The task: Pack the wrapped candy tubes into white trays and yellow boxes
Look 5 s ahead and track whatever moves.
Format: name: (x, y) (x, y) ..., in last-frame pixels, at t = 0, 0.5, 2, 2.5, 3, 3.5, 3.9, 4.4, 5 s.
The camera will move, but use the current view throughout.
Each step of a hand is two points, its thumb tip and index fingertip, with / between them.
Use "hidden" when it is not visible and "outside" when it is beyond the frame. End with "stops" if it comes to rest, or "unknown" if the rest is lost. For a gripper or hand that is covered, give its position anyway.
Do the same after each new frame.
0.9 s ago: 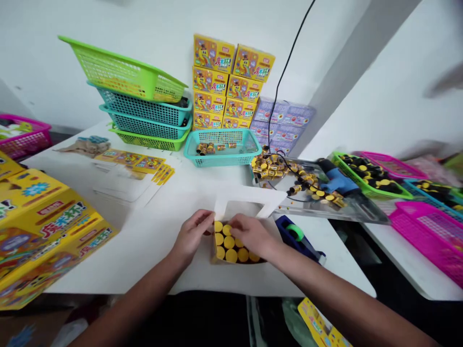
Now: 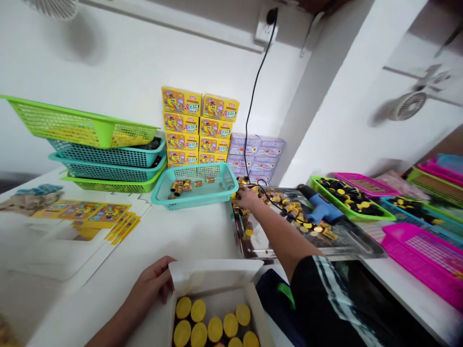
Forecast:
open white-lined candy box: (216, 310) (216, 310) (216, 310) (216, 310) (216, 310) (218, 337) (219, 321) stops
handful of yellow-capped candy tubes: hidden (244, 210) (225, 294) (221, 300) (216, 301) (217, 308) (223, 308) (220, 290) (241, 292)
left hand: (177, 273)/(178, 274) (178, 269)/(173, 280) (222, 315)/(213, 305) (218, 317)/(209, 307) (206, 316)/(210, 297) (204, 314)/(206, 299) (214, 312)/(214, 297) (220, 304)/(214, 290) (245, 310)/(241, 290)
right hand: (233, 201)/(239, 193) (240, 225)/(242, 212) (224, 303)/(227, 288) (234, 301)/(229, 289) (224, 311)/(218, 296) (253, 312)/(245, 292) (244, 316)/(241, 293) (241, 298)/(232, 293) (240, 299)/(240, 286)

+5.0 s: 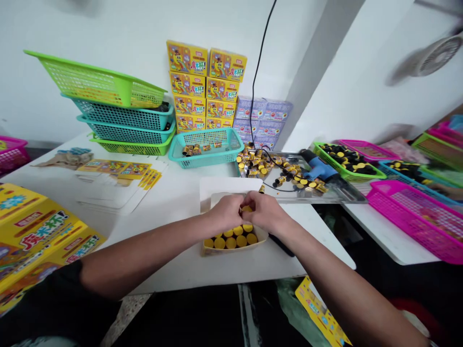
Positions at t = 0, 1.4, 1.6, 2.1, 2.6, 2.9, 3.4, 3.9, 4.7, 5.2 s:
handful of yellow-capped candy tubes: (246, 210) hidden (238, 217) (238, 217) (238, 217) (238, 217) (238, 217) hidden hidden hidden
yellow-capped candy tube: hidden hidden hidden hidden hidden (248, 189) (207, 167) (206, 218) stops
yellow-capped candy tube: hidden hidden hidden hidden hidden (256, 189) (282, 190) (217, 215) stops
left hand: (249, 220)/(246, 211) (230, 218)/(233, 222) (230, 215)/(232, 219) (192, 161)/(190, 168) (249, 186)/(250, 184) (247, 191)/(249, 186) (208, 169)/(204, 167) (203, 219)/(207, 215) (190, 189)/(186, 200) (197, 193)/(197, 203)
right hand: (246, 214)/(245, 208) (247, 216)/(246, 216) (256, 202)/(255, 203) (253, 194)/(256, 185) (261, 196)/(255, 186) (257, 194)/(256, 186) (272, 196)/(279, 186) (220, 222)/(217, 210) (265, 195)/(260, 190) unknown

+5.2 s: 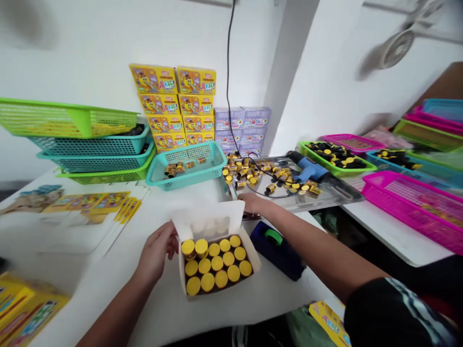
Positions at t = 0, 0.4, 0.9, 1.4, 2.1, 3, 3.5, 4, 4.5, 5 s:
pair of yellow-capped candy tubes: hidden (265, 198) (192, 270) (204, 262) (197, 258) stops
handful of yellow-capped candy tubes: hidden hidden hidden hidden hidden hidden (241, 185) (248, 197) (281, 197) (205, 290)
left hand: (175, 223)/(177, 235) (160, 249)/(163, 253) (180, 275)/(187, 269) (190, 271)/(191, 260) (173, 242)/(170, 258) unknown

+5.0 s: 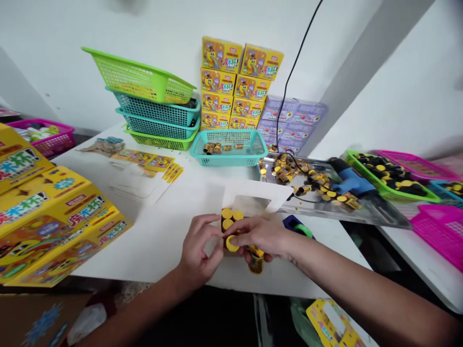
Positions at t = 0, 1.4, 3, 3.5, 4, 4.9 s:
handful of yellow-capped candy tubes: (245, 251) (248, 232) (256, 218) (256, 219) (253, 222) hidden
left hand: (220, 240)/(224, 236) (242, 246)/(242, 246) (248, 238)/(254, 233) unknown
right hand: (231, 241)/(223, 235) (270, 217)/(265, 220) (263, 208)/(268, 211) (250, 220)/(257, 217) (258, 226)/(254, 216) (338, 202)/(338, 202)

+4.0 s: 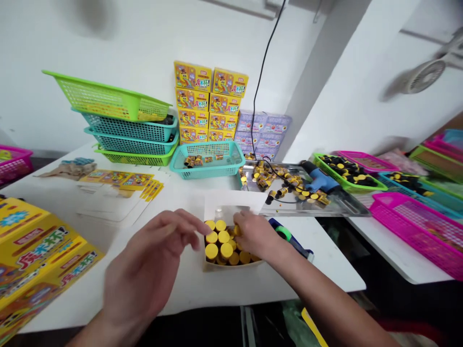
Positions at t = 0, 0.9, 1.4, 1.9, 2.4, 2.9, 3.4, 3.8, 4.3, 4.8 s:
bunch of yellow-capped candy tubes: hidden hidden hidden hidden hidden (255, 187) (284, 184) (279, 236) (269, 235) (276, 251)
right hand: (240, 234)/(236, 224) (310, 200)/(311, 200) (283, 166)/(287, 168) (268, 172)/(268, 172) (259, 180)/(262, 174) (251, 188)/(253, 185) (280, 163)/(277, 170) (288, 208)/(269, 207) (268, 201)/(260, 208) (268, 220)/(265, 224)

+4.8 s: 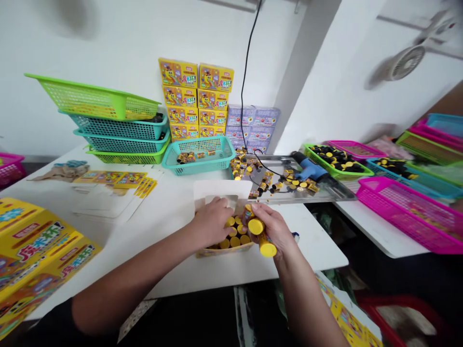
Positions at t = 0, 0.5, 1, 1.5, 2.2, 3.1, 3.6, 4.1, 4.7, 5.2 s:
bunch of yellow-capped candy tubes: (259, 232) (245, 235) (261, 234) (246, 232) (232, 221) hidden hidden hidden hidden hidden
yellow-capped candy tube: hidden hidden hidden hidden hidden hidden (249, 218) (233, 221) stops
left hand: (229, 227)/(228, 221) (232, 225)/(234, 218) (230, 247)/(228, 245) (241, 224)/(240, 219) (225, 214)/(223, 214) (238, 233)/(240, 231) (232, 210)/(228, 221) (190, 209)/(196, 216) (189, 208)/(189, 218) (193, 211)/(190, 222)
right hand: (250, 204)/(250, 210) (238, 204)/(243, 212) (255, 202)/(256, 209) (249, 201)/(250, 210) (238, 199)/(236, 201) (272, 201)/(276, 211) (243, 222)/(245, 215) (252, 198)/(255, 201) (258, 188)/(258, 183) (250, 196)/(248, 192)

